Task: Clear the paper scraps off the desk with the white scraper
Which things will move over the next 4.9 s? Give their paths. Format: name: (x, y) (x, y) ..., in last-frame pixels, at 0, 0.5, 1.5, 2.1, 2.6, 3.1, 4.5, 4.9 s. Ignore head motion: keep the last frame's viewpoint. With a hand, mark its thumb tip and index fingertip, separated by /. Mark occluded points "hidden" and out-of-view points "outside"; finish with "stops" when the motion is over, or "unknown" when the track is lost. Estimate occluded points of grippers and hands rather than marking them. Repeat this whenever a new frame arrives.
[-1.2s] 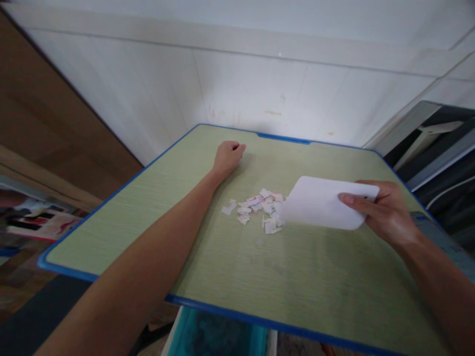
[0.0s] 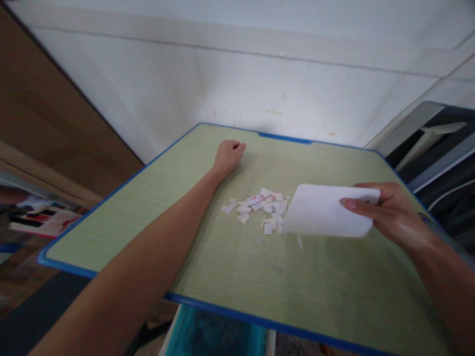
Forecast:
white plastic scraper: (330, 210) (344, 216) (326, 214) (337, 208) (323, 217) (328, 211) (340, 221) (345, 225)
right hand: (341, 205)/(346, 207) (349, 207)/(357, 211) (333, 208)/(336, 211) (343, 201)/(346, 203) (333, 211)/(336, 213) (335, 208)/(338, 210) (342, 211)/(349, 212) (344, 211)/(356, 216)

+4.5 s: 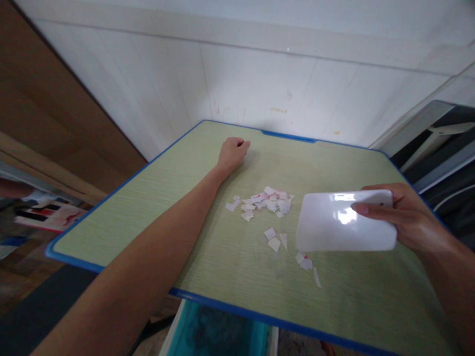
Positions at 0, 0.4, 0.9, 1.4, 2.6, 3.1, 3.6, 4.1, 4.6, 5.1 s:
white plastic scraper: (346, 221) (351, 224) (332, 215) (330, 216) (340, 217) (334, 213) (335, 218) (333, 215) (354, 224) (333, 222)
right hand: (348, 211)/(355, 211) (350, 211)/(362, 216) (338, 212)/(346, 214) (340, 212)/(342, 212) (346, 208)/(354, 216) (339, 208)/(343, 209) (339, 213)/(350, 217) (339, 214)/(343, 217) (353, 211)/(370, 218) (344, 216)/(354, 221)

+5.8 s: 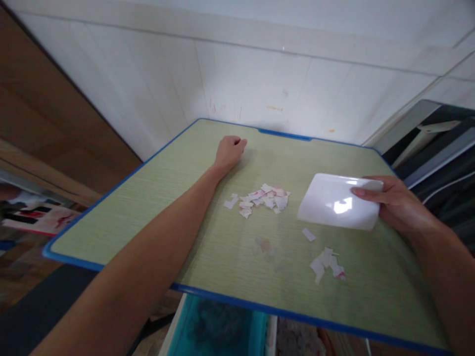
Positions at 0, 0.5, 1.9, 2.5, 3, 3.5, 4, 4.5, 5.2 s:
white plastic scraper: (341, 202) (345, 242) hidden (297, 231) (310, 241) (256, 250) (238, 270) (274, 223) (329, 197)
right hand: (349, 190)/(349, 193) (354, 236)/(359, 236) unknown

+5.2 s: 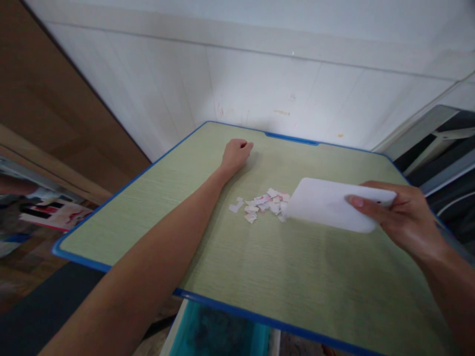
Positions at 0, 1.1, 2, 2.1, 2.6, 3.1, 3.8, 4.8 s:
white plastic scraper: (338, 205) (339, 234) (301, 248) (296, 251) (298, 255) (295, 247) (266, 285) (336, 205)
right hand: (342, 197)/(352, 210) (338, 217)/(353, 229) (305, 234)/(322, 240) (304, 242)/(321, 242) (304, 247)/(319, 243) (299, 238)/(307, 242) (277, 285)/(315, 291) (344, 195)/(350, 207)

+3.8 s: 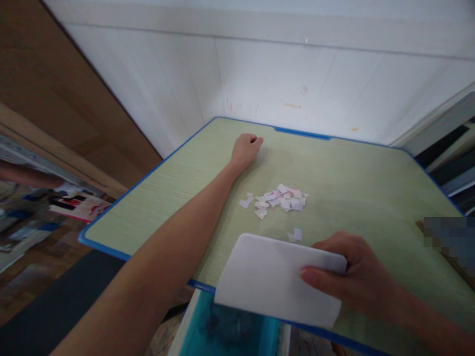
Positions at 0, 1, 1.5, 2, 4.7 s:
white plastic scraper: (279, 280) (352, 201) (357, 205) (363, 209) (364, 204)
right hand: (291, 281)/(331, 289) (363, 191)/(368, 204) unknown

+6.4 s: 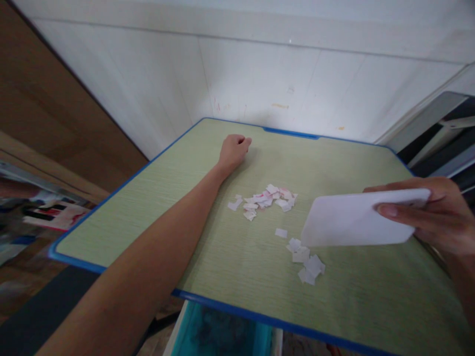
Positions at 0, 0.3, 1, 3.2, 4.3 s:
white plastic scraper: hidden hidden (351, 224) hidden (278, 268)

